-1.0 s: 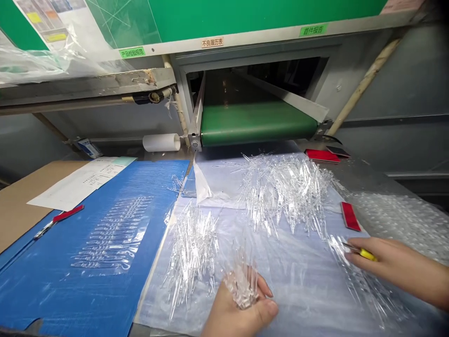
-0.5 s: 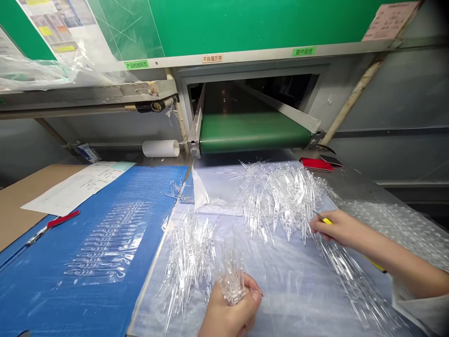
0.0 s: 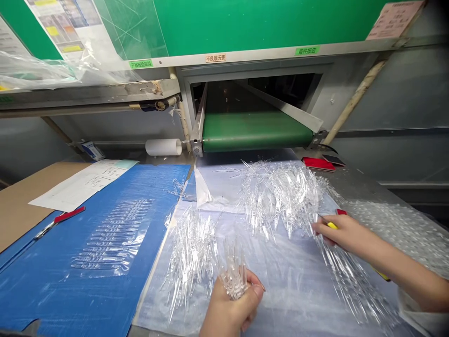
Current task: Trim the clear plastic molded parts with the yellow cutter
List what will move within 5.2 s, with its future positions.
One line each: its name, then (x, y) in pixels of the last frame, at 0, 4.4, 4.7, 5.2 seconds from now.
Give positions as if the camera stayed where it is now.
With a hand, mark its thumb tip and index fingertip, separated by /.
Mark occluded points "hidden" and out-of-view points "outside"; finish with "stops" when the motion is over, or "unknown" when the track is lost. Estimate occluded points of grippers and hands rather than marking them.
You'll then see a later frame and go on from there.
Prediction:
yellow-handled cutter: (332, 226) hidden (287, 295) (308, 237)
bundle of clear plastic parts: (234, 272) (232, 311) (231, 300) (237, 279)
left hand: (262, 282)/(257, 290) (274, 327)/(255, 322) (268, 315)/(254, 316) (267, 306)/(254, 298)

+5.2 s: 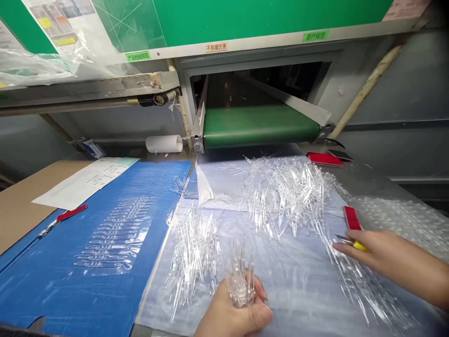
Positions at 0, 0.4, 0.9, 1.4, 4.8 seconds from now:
yellow-handled cutter: (316, 236) (329, 203) (314, 199) (314, 278) (320, 219)
bundle of clear plastic parts: (241, 280) (234, 280) (235, 265) (245, 276) hidden
left hand: (273, 309)/(259, 299) (264, 292)/(257, 298) (260, 269)/(258, 270) (277, 292)/(277, 279) unknown

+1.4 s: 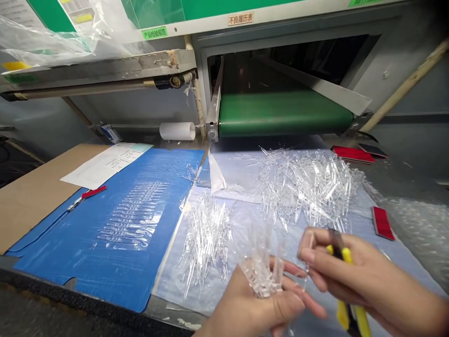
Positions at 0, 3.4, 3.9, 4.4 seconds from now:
yellow-handled cutter: (344, 279) (344, 218) (341, 244) (336, 290)
bundle of clear plastic parts: (262, 267) hidden (249, 253) (262, 271)
right hand: (299, 245)/(317, 269) (327, 218)/(337, 232) unknown

